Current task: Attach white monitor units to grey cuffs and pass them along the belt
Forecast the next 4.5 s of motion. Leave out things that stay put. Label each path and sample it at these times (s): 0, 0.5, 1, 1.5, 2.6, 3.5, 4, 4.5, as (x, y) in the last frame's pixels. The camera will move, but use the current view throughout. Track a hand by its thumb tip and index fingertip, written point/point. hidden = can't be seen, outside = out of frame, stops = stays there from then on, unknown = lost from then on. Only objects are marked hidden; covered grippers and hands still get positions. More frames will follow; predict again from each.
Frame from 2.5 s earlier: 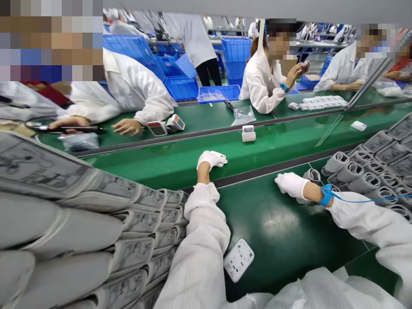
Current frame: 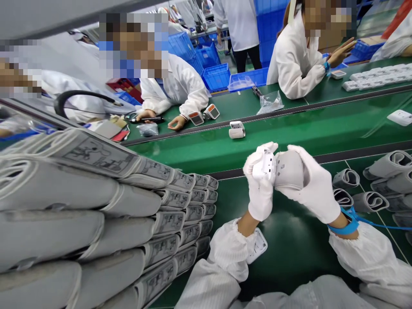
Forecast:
white monitor unit: (265, 167) (282, 176) (281, 162) (277, 167) (261, 148) (269, 128) stops
rolled grey cuff: (289, 170) (294, 176) (287, 174) (276, 189) (268, 156) (271, 137) stops
white monitor unit: (257, 245) (257, 245) (257, 245) (257, 245) (257, 245) (261, 236) (267, 203) (309, 190)
rolled grey cuff: (342, 199) (342, 199) (342, 199) (342, 199) (342, 199) (342, 199) (342, 199) (364, 195)
white monitor unit: (400, 118) (400, 118) (400, 118) (400, 118) (400, 118) (314, 177) (292, 192) hidden
left hand: (265, 178)/(261, 152) (295, 193)/(284, 146) (288, 177)/(276, 148) (283, 173)/(282, 159) (270, 156)/(265, 148) (260, 249)/(257, 232) (278, 208)/(270, 197) (308, 168)/(315, 166)
right hand: (275, 184)/(286, 147) (283, 187)/(286, 151) (290, 179)/(285, 153) (287, 178)/(282, 156) (261, 161)/(268, 145) unknown

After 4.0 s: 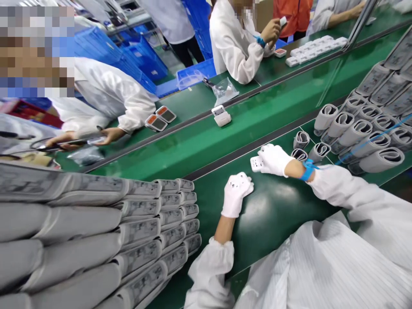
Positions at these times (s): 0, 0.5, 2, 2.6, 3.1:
white monitor unit: (241, 181) (269, 155) (197, 133) (235, 134) (236, 129)
rolled grey cuff: (299, 155) (308, 145) (239, 144) (255, 140) (249, 144)
left hand: (251, 182)/(245, 177) (262, 137)/(272, 136) (202, 154)/(205, 125) (249, 148)/(233, 122) (253, 142)/(233, 129)
right hand: (264, 170)/(263, 158) (298, 153)/(310, 142) (237, 154)/(229, 124) (250, 151)/(245, 126) (253, 132)/(244, 123)

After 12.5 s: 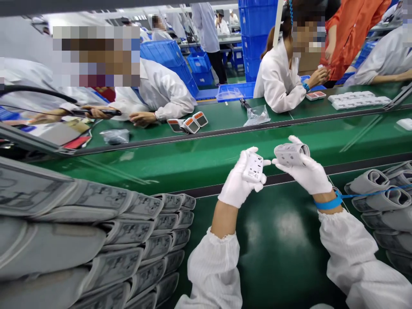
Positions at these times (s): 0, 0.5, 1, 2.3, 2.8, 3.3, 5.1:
white monitor unit: (254, 167) (251, 165) (263, 171) (332, 167) (276, 229) outside (255, 166)
rolled grey cuff: (291, 154) (289, 153) (279, 162) (299, 171) (276, 236) outside (266, 152)
left hand: (245, 147)/(257, 148) (249, 149)/(252, 143) (275, 176)/(267, 156) (276, 179)/(258, 148) unknown
right hand: (296, 153)/(288, 136) (284, 165)/(292, 136) (273, 180)/(275, 148) (268, 185)/(268, 157) (247, 214)/(237, 199) (282, 257)/(283, 251) (250, 181)/(254, 170)

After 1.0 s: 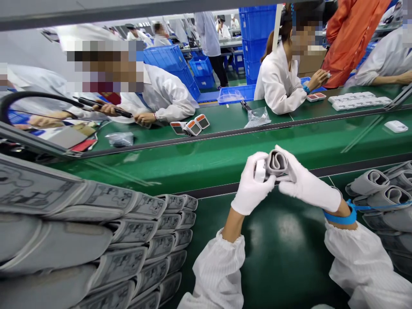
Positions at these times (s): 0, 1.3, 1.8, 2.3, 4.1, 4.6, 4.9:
white monitor unit: (260, 170) (326, 167) (275, 227) outside (255, 167) stops
rolled grey cuff: (278, 163) (298, 171) (276, 235) outside (266, 153) stops
white monitor unit: (395, 126) (395, 126) (395, 126) (395, 126) hidden (274, 186) (276, 195)
rolled grey cuff: (333, 195) (333, 195) (333, 195) (333, 195) (333, 195) (322, 204) (298, 202)
left hand: (275, 177)/(267, 157) (276, 180)/(259, 149) unknown
right hand: (273, 181)/(275, 149) (269, 185)/(268, 158) (248, 215)/(238, 200) (282, 257)/(283, 252) (251, 182)/(255, 171) (318, 212)/(323, 199) (300, 213)/(300, 190)

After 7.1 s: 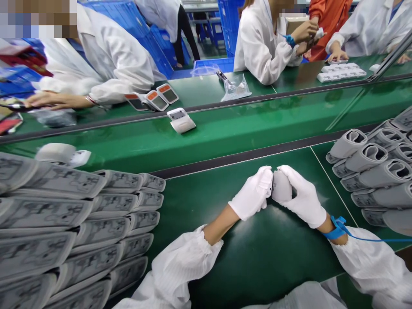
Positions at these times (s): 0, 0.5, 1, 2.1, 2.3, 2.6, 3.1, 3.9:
white monitor unit: (268, 185) (270, 184) (270, 187) (272, 188) (272, 188) (273, 187) (272, 174) (273, 177)
rolled grey cuff: (282, 186) (286, 187) (284, 189) (289, 190) (289, 192) (284, 195) (286, 184) (271, 194)
left hand: (271, 168)/(275, 171) (266, 162)/(279, 179) (271, 164)/(272, 186) (267, 164)/(281, 178) (272, 165)/(282, 179) (283, 179)/(277, 179) (275, 188)/(274, 162) (277, 180)/(278, 177)
right hand: (278, 193)/(279, 168) (277, 196)/(285, 168) (277, 196)/(284, 169) (280, 199)/(287, 169) (280, 200)/(286, 172) (280, 197)/(280, 175) (280, 193)/(281, 169) (278, 191)/(275, 180)

